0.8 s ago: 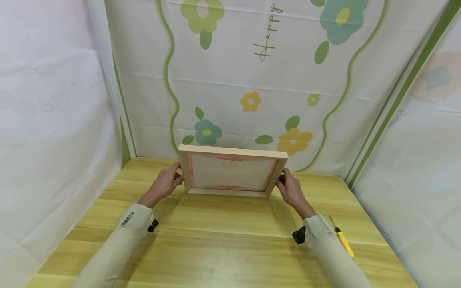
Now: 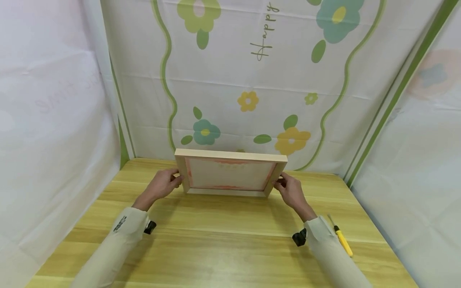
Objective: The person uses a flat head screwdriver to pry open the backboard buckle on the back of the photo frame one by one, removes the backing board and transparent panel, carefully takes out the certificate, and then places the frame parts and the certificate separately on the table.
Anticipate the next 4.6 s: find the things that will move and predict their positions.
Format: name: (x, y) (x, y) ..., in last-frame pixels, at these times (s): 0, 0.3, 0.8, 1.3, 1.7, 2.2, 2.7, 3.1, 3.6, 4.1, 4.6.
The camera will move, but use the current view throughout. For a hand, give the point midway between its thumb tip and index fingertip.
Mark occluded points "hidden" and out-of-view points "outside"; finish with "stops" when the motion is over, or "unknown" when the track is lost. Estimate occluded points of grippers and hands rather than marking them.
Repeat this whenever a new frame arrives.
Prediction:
wooden photo frame: (229, 173) (229, 172) (229, 173) (229, 173) (229, 174) (228, 174) (229, 175) (229, 177) (228, 179) (227, 181) (226, 185)
right hand: (274, 178) (274, 178) (273, 179) (274, 179) (274, 180) (275, 182) (275, 190) (275, 189) (273, 191) (272, 194) (275, 190)

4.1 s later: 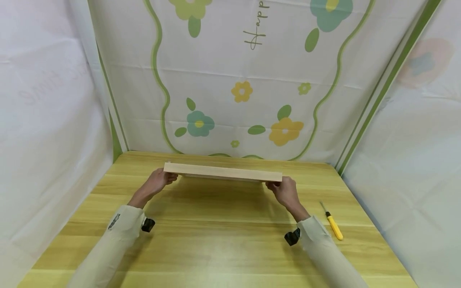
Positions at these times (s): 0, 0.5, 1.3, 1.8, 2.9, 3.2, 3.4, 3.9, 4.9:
wooden photo frame: (223, 173) (221, 177) (219, 181) (219, 184) (219, 188) (219, 190) (220, 191) stops
left hand: (173, 167) (172, 172) (170, 176) (172, 181) (172, 182) (174, 185) (175, 186) (175, 188) (177, 192)
right hand: (267, 184) (269, 181) (267, 185) (266, 190) (262, 190) (262, 191) (262, 193) stops

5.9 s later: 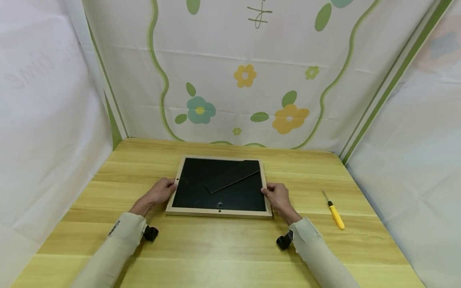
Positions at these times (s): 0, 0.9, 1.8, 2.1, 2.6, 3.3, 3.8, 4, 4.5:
right hand: (263, 189) (266, 191) (285, 192) (298, 192) (317, 191) (331, 198) (337, 206) (336, 208) (335, 210)

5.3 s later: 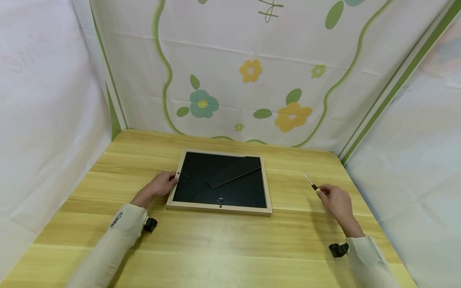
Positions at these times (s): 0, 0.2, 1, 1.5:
yellow-handled flat head screwdriver: (317, 190) (311, 187) (287, 178) (276, 176)
right hand: (320, 192) (313, 188) (290, 179) (277, 178)

